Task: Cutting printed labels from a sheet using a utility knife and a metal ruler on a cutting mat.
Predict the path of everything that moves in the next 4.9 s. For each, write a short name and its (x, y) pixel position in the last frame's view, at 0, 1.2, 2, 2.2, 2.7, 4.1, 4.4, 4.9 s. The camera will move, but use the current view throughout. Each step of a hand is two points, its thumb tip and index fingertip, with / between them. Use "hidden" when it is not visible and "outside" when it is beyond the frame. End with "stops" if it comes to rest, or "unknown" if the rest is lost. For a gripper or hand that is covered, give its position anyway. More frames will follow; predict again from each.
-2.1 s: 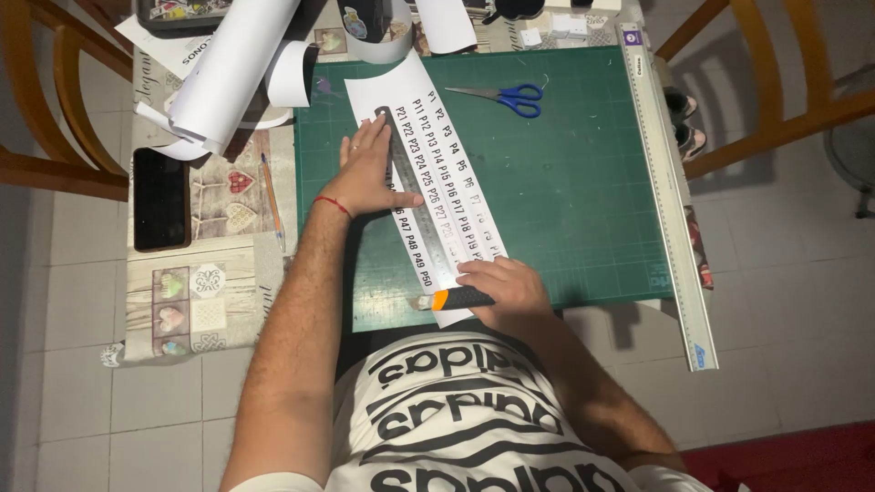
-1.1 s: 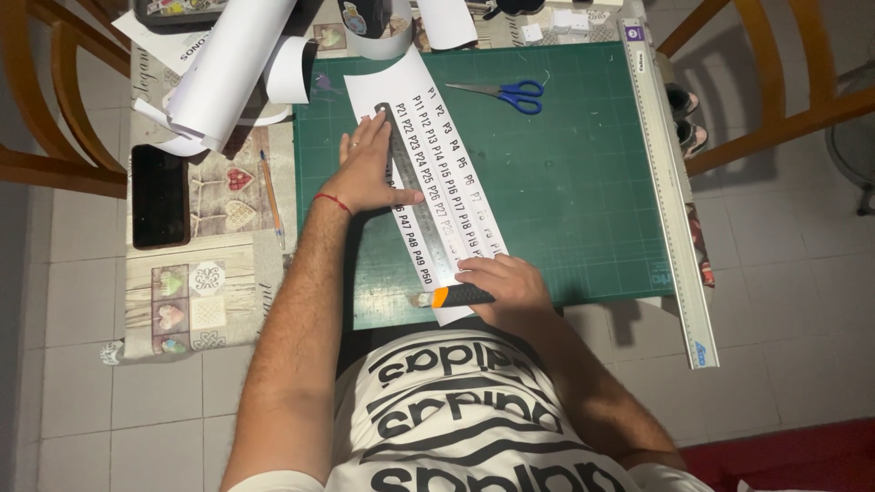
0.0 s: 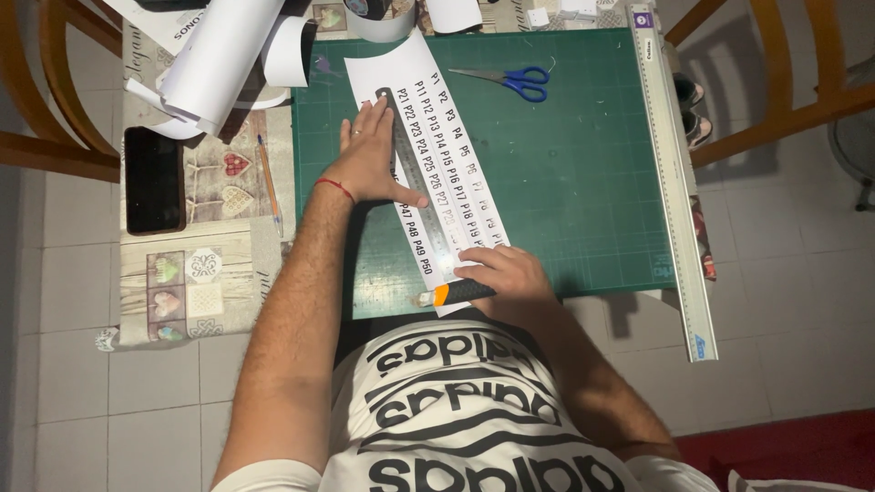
orange and black utility knife: (457, 291) (456, 291) (455, 290) (456, 290) (456, 289) (418, 115) (410, 111) (406, 121)
left hand: (427, 211)/(389, 113) (428, 210)/(389, 114) (425, 212)/(391, 120) (423, 210)/(390, 120) (433, 233)/(399, 133) stops
right hand: (466, 285)/(459, 280) (466, 283)/(459, 278) (465, 282)/(458, 280) (467, 284)/(459, 279) (462, 288)/(457, 276) (419, 132)/(419, 100) (407, 127)/(406, 98) (404, 142)/(406, 110)

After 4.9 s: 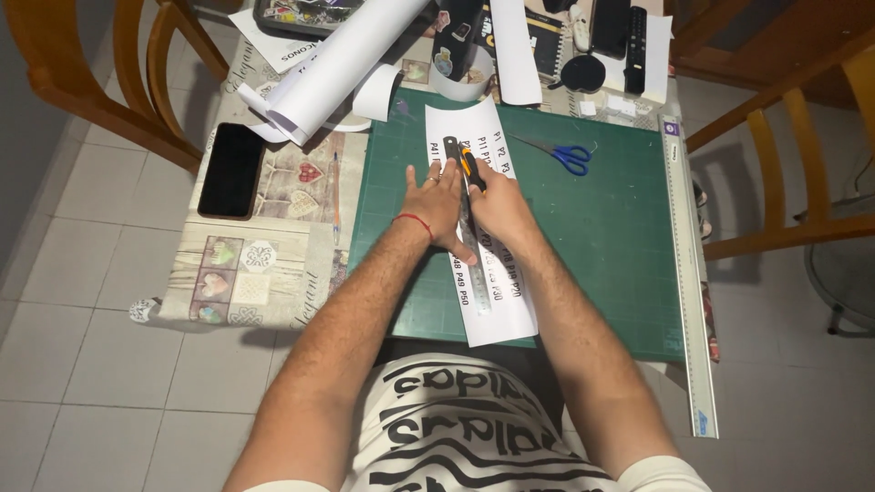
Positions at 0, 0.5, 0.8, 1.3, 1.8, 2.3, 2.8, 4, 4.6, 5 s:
orange and black utility knife: (472, 168) (476, 190) (479, 202) (484, 226) (489, 246) (494, 271) (499, 298) (515, 354) (512, 211) (477, 162)
left hand: (473, 266)/(457, 175) (474, 267)/(457, 175) (473, 266)/(457, 175) (464, 224)/(465, 173) (472, 269)/(457, 177) stops
right hand: (468, 184)/(472, 160) (474, 209)/(477, 182) (480, 223)/(483, 194) (488, 248)/(491, 218) (493, 271)/(495, 237) (497, 301)/(500, 264) (501, 324)/(505, 287) (517, 385)/(524, 340) (508, 243)/(514, 201) (479, 182)/(483, 152)

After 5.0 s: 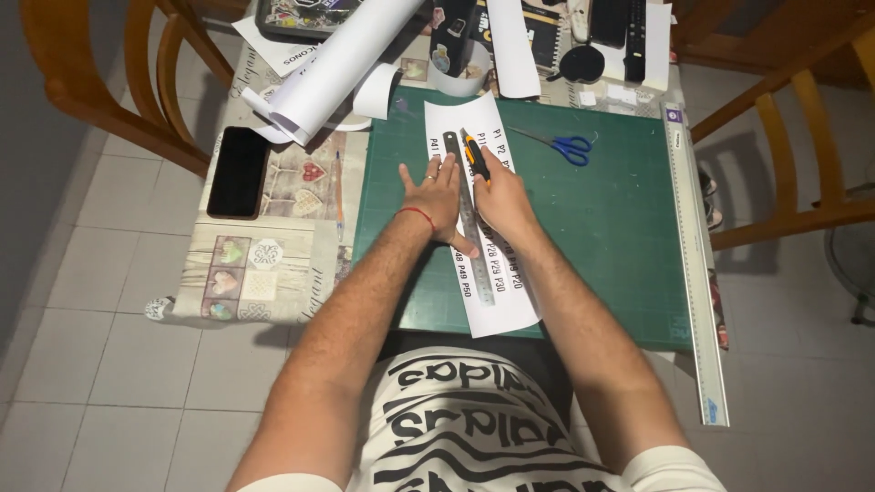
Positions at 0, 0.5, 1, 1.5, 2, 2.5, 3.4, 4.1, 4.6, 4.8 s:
orange and black utility knife: (476, 156) (473, 158) (473, 169) (490, 236) (505, 307) (517, 339) (530, 298) (529, 279) (519, 285) (518, 285)
left hand: (476, 262)/(456, 171) (477, 261)/(457, 170) (477, 262)/(456, 170) (474, 262)/(456, 169) (475, 263)/(456, 170) (475, 262)/(457, 163) (487, 255)/(458, 161) (500, 253)/(464, 166) stops
right hand: (478, 175)/(482, 146) (473, 176)/(476, 146) (472, 187)/(473, 160) (493, 258)/(495, 227) (507, 334)/(510, 295) (524, 369)/(525, 326) (530, 319)/(533, 290) (516, 288)/(529, 281) stops

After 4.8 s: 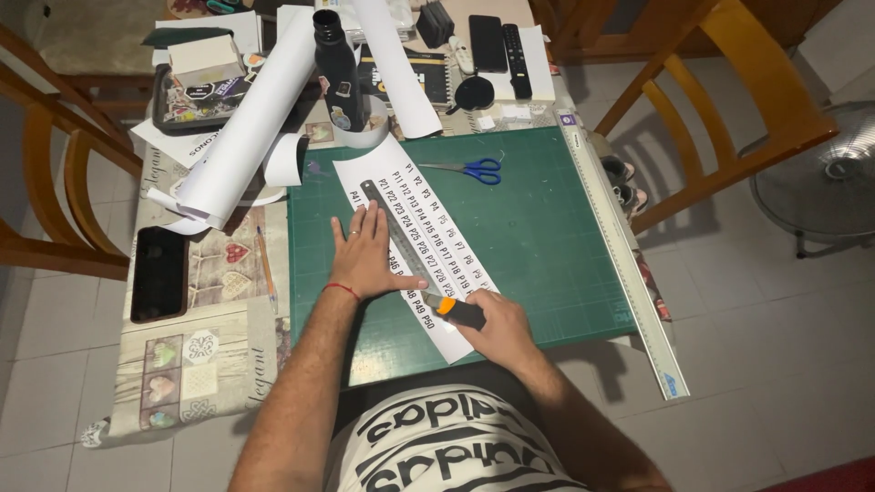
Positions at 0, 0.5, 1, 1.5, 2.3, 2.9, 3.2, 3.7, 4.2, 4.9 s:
left hand: (433, 287)/(382, 213) (431, 287)/(382, 214) (431, 286)/(381, 214) (423, 289)/(372, 218) (406, 274)/(359, 207) stops
right hand: (457, 319)/(466, 309) (458, 322)/(464, 311) (458, 322)/(463, 310) (450, 330)/(463, 306) stops

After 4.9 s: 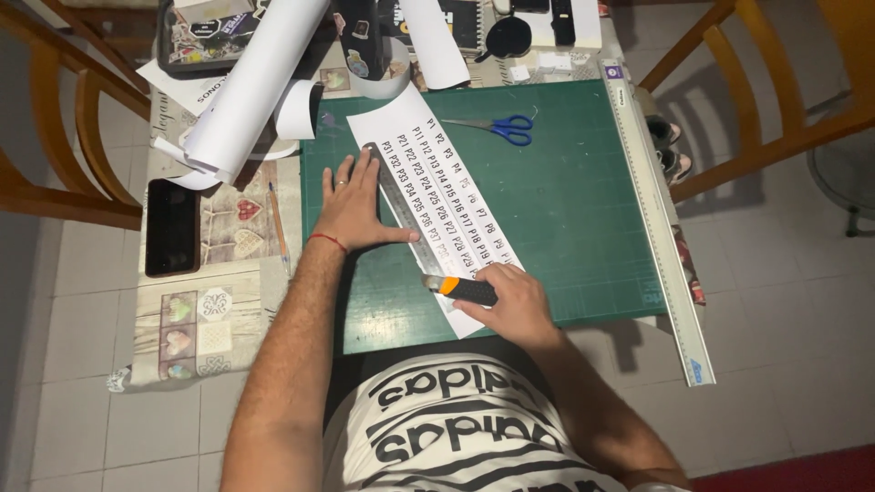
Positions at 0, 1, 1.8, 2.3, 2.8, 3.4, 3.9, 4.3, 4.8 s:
orange and black utility knife: (463, 288) (457, 331) stops
right hand: (460, 304)/(478, 284) (462, 312)/(462, 312) (463, 320)/(457, 309) stops

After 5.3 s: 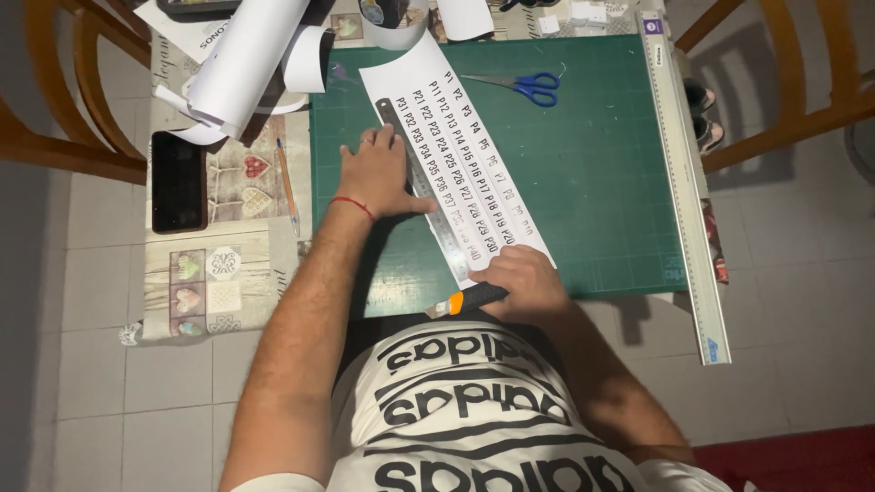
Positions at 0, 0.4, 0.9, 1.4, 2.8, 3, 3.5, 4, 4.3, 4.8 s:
orange and black utility knife: (469, 298) (490, 263) (421, 129) (413, 124) (427, 171) (434, 185) (452, 222) (471, 253) (480, 270) (494, 295)
left hand: (435, 215)/(398, 140) (440, 238)/(399, 143) stops
right hand: (474, 288)/(472, 278) (477, 278)/(480, 250) (426, 151)/(427, 123) (419, 142)/(422, 115) (429, 192)/(430, 165) (435, 209)/(436, 178) (455, 245)/(453, 212) (475, 284)/(476, 248) (482, 292)/(483, 256) (491, 318)/(492, 282)

